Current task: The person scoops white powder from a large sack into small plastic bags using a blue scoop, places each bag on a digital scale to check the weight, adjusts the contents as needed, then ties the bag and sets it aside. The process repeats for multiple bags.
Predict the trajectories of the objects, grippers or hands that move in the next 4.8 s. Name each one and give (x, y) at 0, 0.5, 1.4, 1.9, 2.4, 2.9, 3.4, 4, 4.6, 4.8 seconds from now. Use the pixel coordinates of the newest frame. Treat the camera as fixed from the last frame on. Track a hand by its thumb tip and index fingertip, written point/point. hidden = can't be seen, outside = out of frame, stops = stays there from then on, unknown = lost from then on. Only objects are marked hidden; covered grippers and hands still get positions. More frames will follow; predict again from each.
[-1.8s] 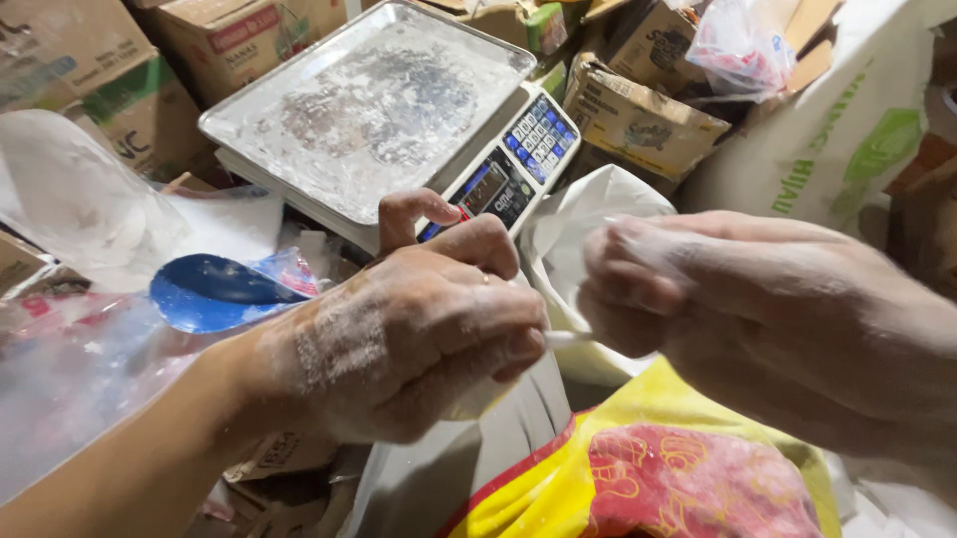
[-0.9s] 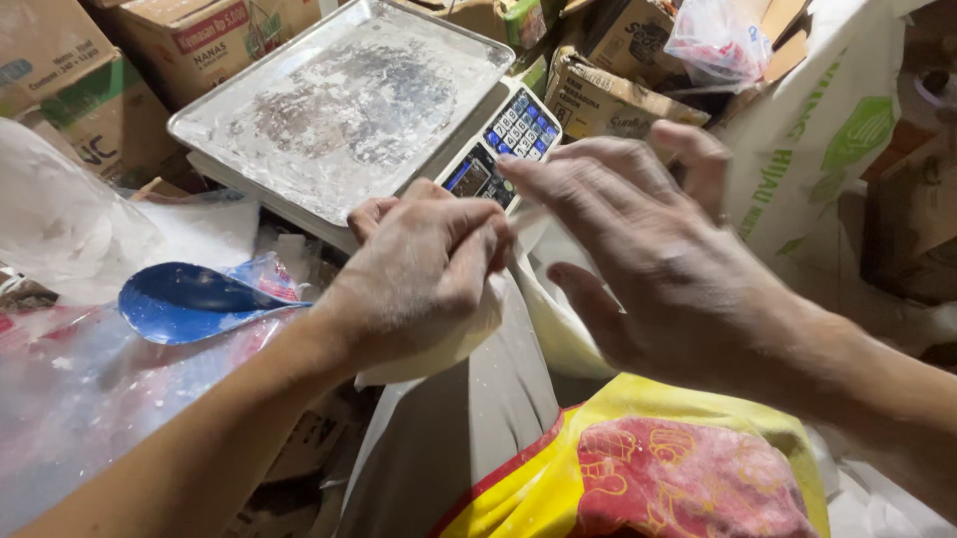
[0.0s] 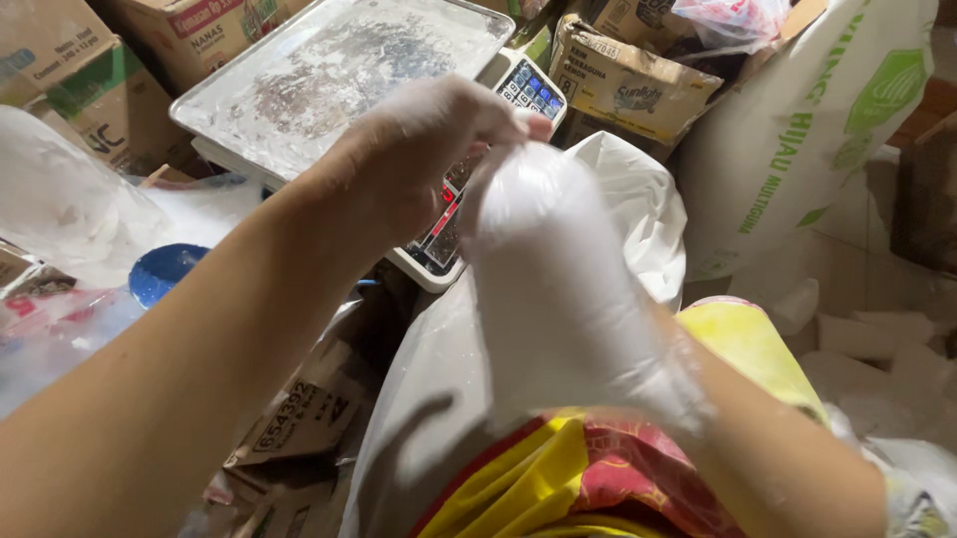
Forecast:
small plastic bag of white powder: (565, 284) (564, 173) (491, 284) (492, 316) (500, 319) (473, 309) (470, 314) (493, 299) (487, 304) (487, 304)
left hand: (516, 136)/(541, 133) (480, 131)/(493, 123) (494, 210)/(499, 193) (479, 220)/(475, 213) (465, 246)/(468, 213) (447, 213)/(410, 179) (436, 223)/(400, 194) (473, 235)/(471, 217) (479, 238)/(483, 232) (476, 230)/(474, 229)
right hand: (546, 154)/(505, 153) (479, 161)/(453, 170) (523, 179)/(505, 204) (491, 188)/(478, 215) (469, 231)/(463, 214) (459, 240)/(456, 217) (456, 233)/(517, 201) (508, 229)/(525, 166) (497, 254)/(489, 221) (495, 253)/(496, 233)

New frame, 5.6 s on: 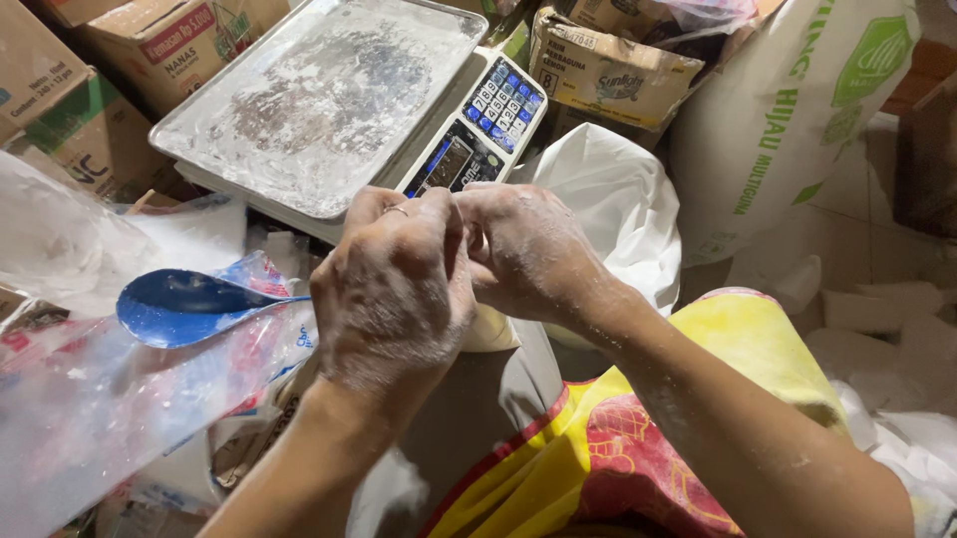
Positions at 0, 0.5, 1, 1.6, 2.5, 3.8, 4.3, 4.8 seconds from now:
small plastic bag of white powder: (487, 326) (472, 296) (477, 292) (479, 294) (460, 270) (502, 284) (510, 287) (520, 299)
left hand: (459, 227)/(449, 231) (443, 222)/(458, 198) (457, 226)/(474, 222) (456, 233)/(474, 240) (454, 223)/(480, 224) (471, 235)/(488, 220) (479, 239)/(488, 211) (500, 236)/(509, 215)
right hand: (451, 258)/(457, 238) (471, 199)/(467, 214) (478, 166)/(478, 219) (482, 165)/(482, 220) (446, 135)/(465, 156) (454, 202)/(498, 214) (474, 198)/(492, 252) (474, 206)/(478, 251)

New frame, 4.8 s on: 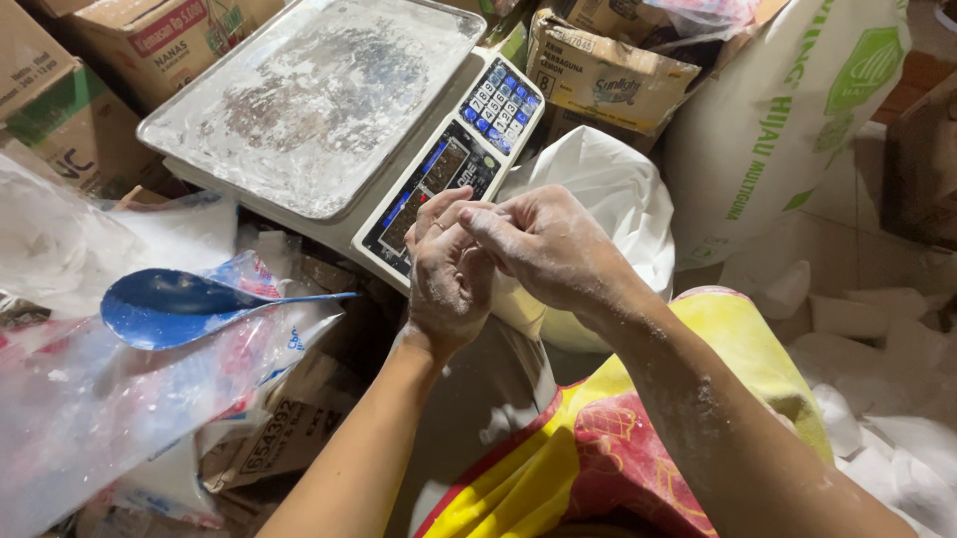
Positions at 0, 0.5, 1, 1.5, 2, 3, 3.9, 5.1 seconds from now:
small plastic bag of white powder: (514, 306) (511, 297) (508, 288) (506, 260) (603, 289) (792, 360) outside hidden
left hand: (496, 242)/(505, 222) (489, 269)/(502, 240) (484, 210)/(475, 187) (469, 144)/(483, 158) (619, 140)/(631, 157) (859, 260)/(883, 282) outside outside/(956, 517)
right hand: (470, 213)/(473, 257) (462, 255)/(464, 298) (472, 165)/(484, 222) (522, 216)/(516, 180) (634, 281)/(593, 253) (880, 350)/(815, 331) outside outside

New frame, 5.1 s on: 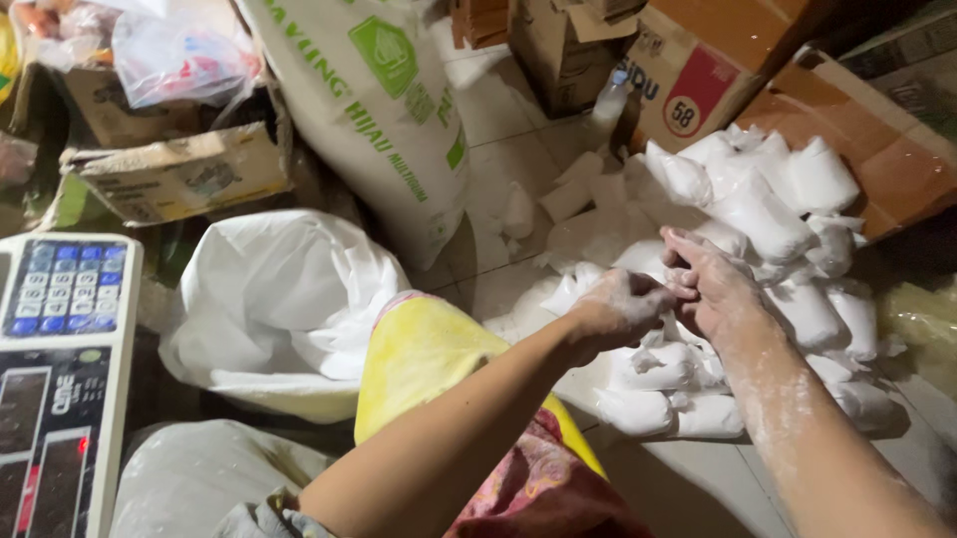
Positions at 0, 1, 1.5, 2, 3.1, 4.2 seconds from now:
left hand: (671, 297)/(668, 301) (318, 266)/(357, 244) (193, 315)/(261, 285) outside outside outside
right hand: (672, 236)/(667, 231) (296, 322)/(322, 282) (203, 285)/(205, 314) outside outside outside

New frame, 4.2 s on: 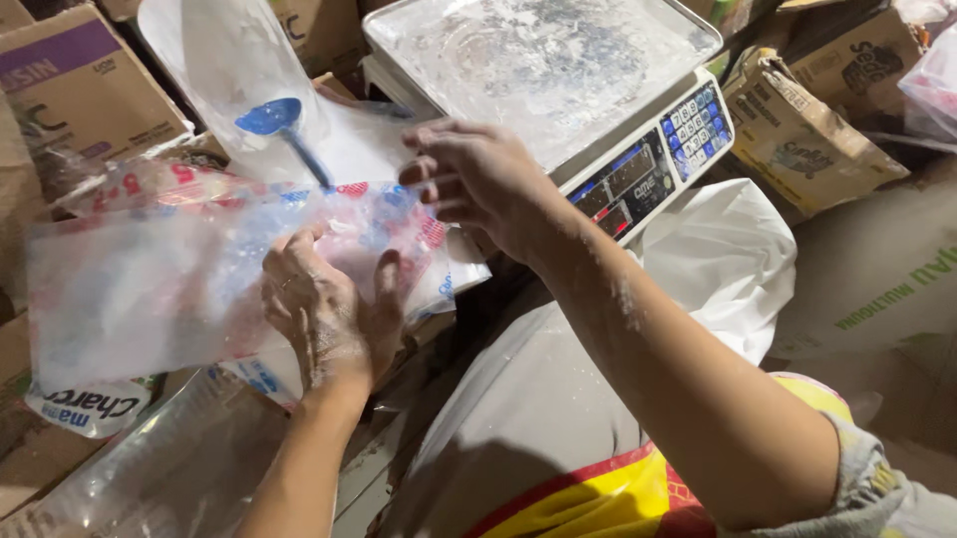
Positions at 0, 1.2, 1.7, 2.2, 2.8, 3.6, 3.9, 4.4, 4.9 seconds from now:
empty clear plastic bag: hidden hidden hidden (398, 246) (455, 238) (587, 222) (687, 225) (805, 263) (916, 251)
left hand: (399, 257)/(312, 224) (334, 222)/(271, 209) (368, 230)/(338, 211) (381, 237)/(355, 214) (389, 243)/(352, 216) (450, 241)/(433, 198) (728, 253)/(702, 218) (782, 225)/(720, 202) (743, 285)/(749, 301)
right hand: (416, 136)/(400, 141) (420, 235)/(433, 203) (405, 254)/(431, 238) (411, 258)/(420, 266) (518, 182)/(529, 195) (731, 208)/(730, 218) (774, 224)/(768, 233) (902, 247)/(911, 234) outside

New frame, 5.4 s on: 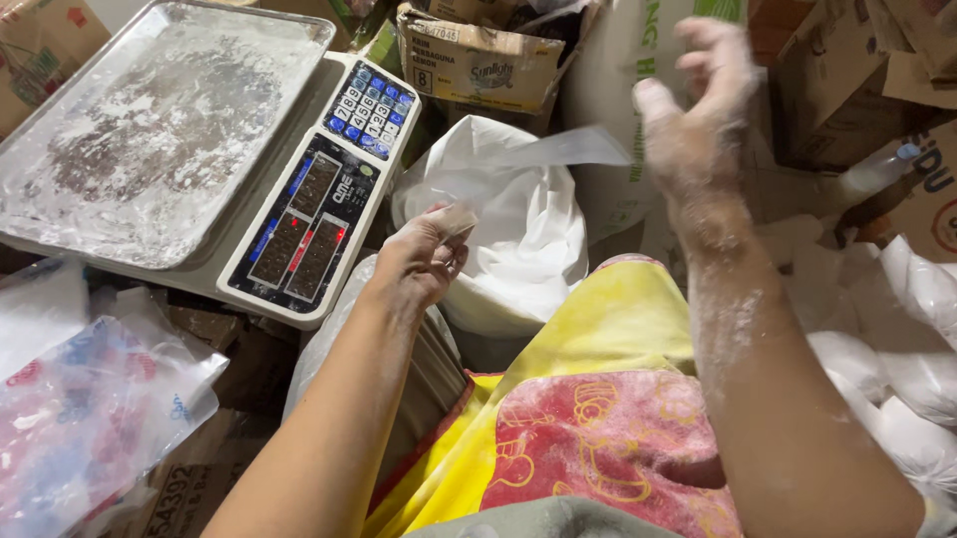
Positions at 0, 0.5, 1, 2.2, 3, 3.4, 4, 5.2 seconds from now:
empty clear plastic bag: (523, 167) (506, 237) (517, 256) (504, 263) (498, 243) (465, 233) (329, 297) (89, 476)
left hand: (463, 208)/(451, 203) (510, 208)/(502, 204) (529, 232)/(517, 240) (487, 230)/(472, 232) (447, 206)/(451, 218) (443, 212)/(421, 204) (275, 260)/(307, 231) outside
right hand: (646, 84)/(678, 24) (492, 187)/(516, 166) (525, 215)/(533, 218) (518, 226)/(515, 230) (546, 211)/(532, 215) (497, 198)/(492, 188) (332, 241)/(308, 231) outside

